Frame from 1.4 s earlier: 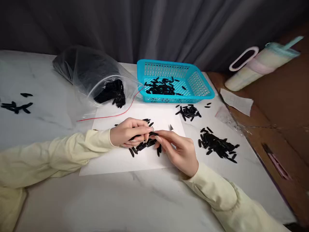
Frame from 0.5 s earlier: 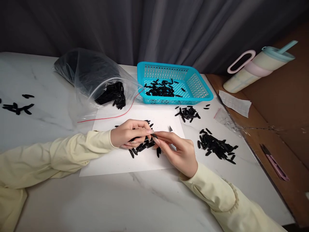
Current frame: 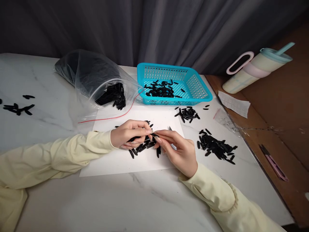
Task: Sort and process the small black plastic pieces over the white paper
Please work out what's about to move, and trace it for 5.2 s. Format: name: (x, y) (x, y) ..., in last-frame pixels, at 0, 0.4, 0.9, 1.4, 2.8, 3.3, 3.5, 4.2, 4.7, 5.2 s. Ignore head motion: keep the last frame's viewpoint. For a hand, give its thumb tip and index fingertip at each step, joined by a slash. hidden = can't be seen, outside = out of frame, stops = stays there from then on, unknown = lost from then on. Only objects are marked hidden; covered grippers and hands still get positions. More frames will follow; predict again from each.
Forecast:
small black plastic piece: (154, 135) (155, 135) (176, 96) hidden hidden hidden hidden hidden hidden hidden
left hand: (152, 131)/(151, 137) (153, 132)/(151, 137) (150, 122)/(153, 132) (150, 117)/(139, 136) (156, 136)/(149, 147) (153, 134)/(149, 146) (153, 134)/(150, 145) (152, 133)/(149, 145) (152, 133)/(149, 144) (154, 135)/(149, 144)
right hand: (158, 138)/(155, 134) (160, 138)/(158, 133) (177, 105)/(173, 96) (145, 130)/(139, 133) (157, 143)/(155, 144) (158, 142)/(155, 144) (158, 142)/(155, 143) (159, 141)/(155, 143) (160, 141)/(155, 142) (159, 140)/(154, 140)

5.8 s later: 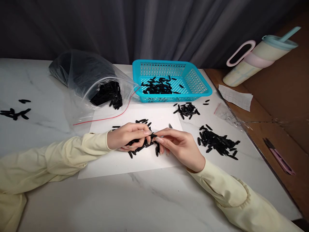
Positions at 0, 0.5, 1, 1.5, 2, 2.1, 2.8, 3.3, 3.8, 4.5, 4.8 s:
handful of black plastic pieces: (134, 142) (134, 142) (134, 142) (134, 142) (134, 143) (134, 143) (134, 142) (135, 134) stops
left hand: (151, 132)/(149, 141) (150, 131)/(150, 140) (150, 133)/(151, 140) (150, 134)/(150, 138) (150, 134)/(150, 138) (150, 135)/(150, 137) (153, 135)/(151, 136) stops

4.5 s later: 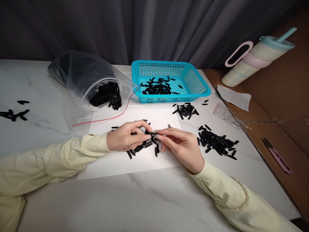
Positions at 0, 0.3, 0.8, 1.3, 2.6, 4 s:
handful of black plastic pieces: (134, 133) (135, 133) (134, 133) (132, 136) (132, 140) (139, 138)
small black plastic piece: (153, 133) (151, 133) (152, 133) (210, 139) hidden hidden
white craft knife in clear sleeve: (169, 126) (169, 126) (169, 126) (169, 126) (169, 126) (183, 148)
left hand: (153, 136)/(151, 134) (154, 136)/(150, 134) (152, 137)/(150, 136) (147, 118)/(154, 132) (153, 123)/(160, 133) (128, 160)/(136, 122)
right hand: (158, 137)/(155, 134) (158, 137)/(153, 135) (156, 136)/(153, 134) (218, 141)/(212, 140) (135, 145)/(143, 144) (194, 176)/(191, 186)

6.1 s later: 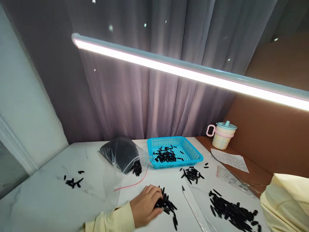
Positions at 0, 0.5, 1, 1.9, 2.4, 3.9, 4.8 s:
handful of black plastic pieces: (163, 202) (165, 199) (153, 187) (151, 185) (151, 185) (151, 190) (149, 184)
left hand: (159, 209)/(163, 200) (162, 198)/(161, 200) (158, 173)/(154, 184) (158, 172)/(153, 186) (161, 181)/(154, 193) stops

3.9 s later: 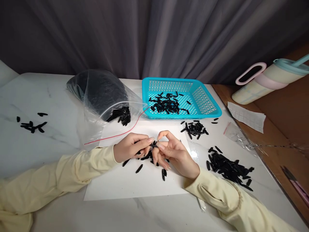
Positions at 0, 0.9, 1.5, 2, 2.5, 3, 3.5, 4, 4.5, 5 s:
handful of black plastic pieces: (140, 151) (138, 143) (138, 142) (138, 142) (137, 141) (137, 147) (139, 149) (140, 148) (141, 147) (142, 147)
small black plastic piece: (154, 144) (154, 145) (155, 145) (154, 144) (154, 144) (180, 103) hidden hidden hidden hidden
left hand: (156, 139)/(143, 153) (155, 140)/(144, 151) (156, 141)/(146, 151) (154, 140)/(147, 150) (154, 140)/(149, 147) (153, 136)/(148, 144) (153, 134)/(145, 144) (156, 140)/(148, 149) (158, 146)/(154, 154) (160, 146)/(149, 155)
right hand: (158, 144)/(160, 141) (159, 143)/(160, 140) (159, 143)/(160, 140) (158, 145)/(161, 139) (159, 146)/(162, 138) (178, 106)/(186, 103) (139, 152)/(140, 148) (153, 153)/(156, 150) (161, 148)/(165, 143) (154, 155)/(157, 147)

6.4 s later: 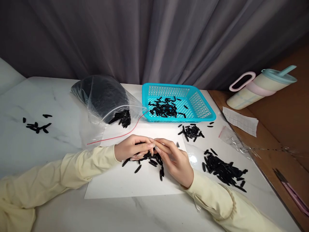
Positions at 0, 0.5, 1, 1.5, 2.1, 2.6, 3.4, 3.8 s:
handful of black plastic pieces: (139, 144) (137, 144) (150, 159) (148, 156) (146, 153) (145, 153) (139, 149) (139, 149)
left hand: (155, 145)/(152, 153) (150, 133)/(142, 145) (164, 142)/(158, 158) (165, 138)/(157, 156) (161, 139)/(156, 151) (163, 142)/(157, 153) (156, 141)/(147, 149) (156, 141)/(146, 150)
right hand: (160, 150)/(155, 142) (157, 160)/(152, 149) (153, 161)/(149, 155) (158, 156)/(153, 151) (162, 152)/(158, 149) (165, 151)/(162, 150) (164, 147)/(161, 148) (168, 164)/(164, 166)

